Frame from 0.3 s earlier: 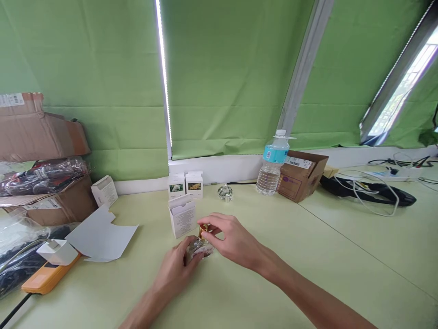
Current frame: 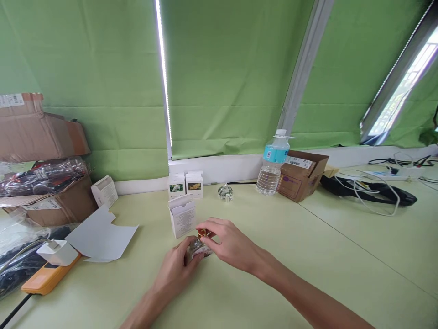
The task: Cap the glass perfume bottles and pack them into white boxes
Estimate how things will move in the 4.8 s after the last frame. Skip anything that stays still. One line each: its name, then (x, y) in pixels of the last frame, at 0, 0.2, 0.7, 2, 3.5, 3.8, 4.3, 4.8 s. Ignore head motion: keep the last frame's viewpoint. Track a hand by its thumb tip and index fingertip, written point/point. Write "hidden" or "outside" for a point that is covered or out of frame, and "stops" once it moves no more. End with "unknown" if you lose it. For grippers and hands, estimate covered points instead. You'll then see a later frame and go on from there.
round glass perfume bottle: (200, 249) (200, 248) (200, 248) (200, 249) (202, 253) (205, 247) (206, 223) (203, 232)
gold perfume cap: (203, 233) (203, 232) (203, 235) (203, 235) (203, 242) (213, 230) (223, 210) (216, 220)
white perfume box with red picture: (182, 218) (182, 218) (182, 218) (183, 217) (187, 232) (188, 231) (202, 246) (202, 250)
left hand: (201, 253)/(200, 246) (201, 253)/(201, 246) (200, 253)/(201, 245) (182, 232)/(176, 221) (186, 237)/(185, 225) (186, 236)/(189, 233) (201, 249)/(207, 245) (198, 246)/(192, 244)
right hand: (205, 236)/(195, 232) (205, 237)/(195, 232) (203, 239)/(200, 241) (202, 243)/(202, 238) (199, 262)/(203, 254) (203, 252)/(205, 241) (208, 224)/(208, 215) (207, 236)/(204, 226)

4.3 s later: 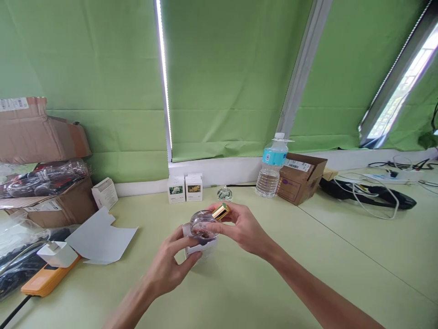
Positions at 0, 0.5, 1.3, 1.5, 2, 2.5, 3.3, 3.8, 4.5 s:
round glass perfume bottle: (204, 225) (201, 234) (198, 238) (197, 238) (195, 238) hidden hidden hidden hidden
gold perfume cap: (220, 212) (214, 223) (208, 228) (207, 230) (206, 233) hidden hidden hidden hidden
left hand: (199, 251)/(205, 247) (196, 248)/(190, 246) (197, 250)/(188, 241) stops
right hand: (206, 226)/(206, 217) (205, 238)/(203, 228) (203, 243)/(199, 228) (204, 239)/(195, 227) (206, 239)/(195, 230) (204, 238)/(194, 239) (204, 241)/(198, 248) (196, 250)/(198, 253) (194, 252)/(194, 249)

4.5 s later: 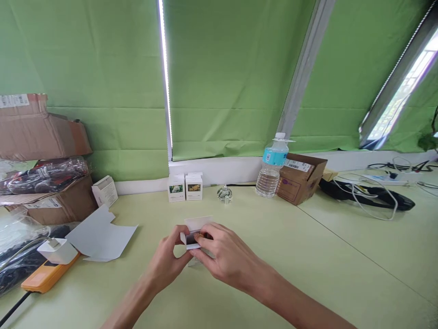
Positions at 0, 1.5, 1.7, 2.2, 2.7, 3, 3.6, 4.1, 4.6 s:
left hand: (193, 247)/(191, 239) (192, 240)/(199, 231) (193, 236)/(198, 229) (192, 230)/(187, 226) (193, 234)/(195, 233) (189, 237)/(197, 232) (195, 239)/(200, 232) stops
right hand: (195, 250)/(194, 247) (206, 230)/(199, 233) (207, 228)/(202, 233) (212, 227)/(209, 230) (207, 234)/(203, 235) (206, 234)/(202, 236) (206, 235)/(200, 236) (207, 232)/(201, 237) (205, 231)/(204, 242)

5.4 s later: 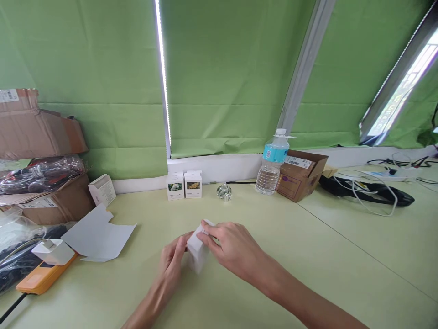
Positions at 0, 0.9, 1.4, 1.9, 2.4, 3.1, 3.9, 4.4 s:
white perfume box with red picture: (198, 249) (194, 243) (193, 213) (191, 197) (189, 197) (181, 198) (171, 192) (175, 192)
left hand: (189, 238)/(202, 239) (199, 248)/(197, 232) (184, 235)/(183, 233) (186, 237)/(189, 240) (187, 238)/(191, 243) (188, 236)/(191, 243) (183, 233)/(187, 240) (180, 228)/(184, 235)
right hand: (202, 233)/(200, 233) (210, 244)/(190, 223) (203, 214)/(189, 199) (196, 199)/(188, 186) (192, 203)/(188, 185) (183, 203)/(179, 185) (173, 201)/(171, 186) (178, 219)/(178, 225)

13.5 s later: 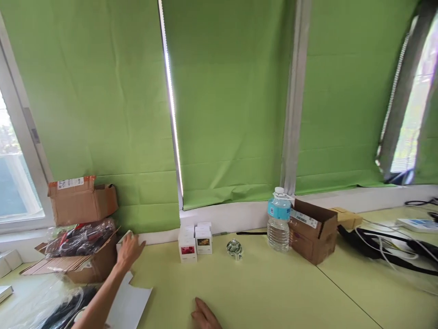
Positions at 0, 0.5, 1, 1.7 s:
white perfume box with printed text: (125, 241) (130, 247) (147, 265) (188, 306)
left hand: (143, 242)/(139, 238) (133, 241)/(132, 236) unknown

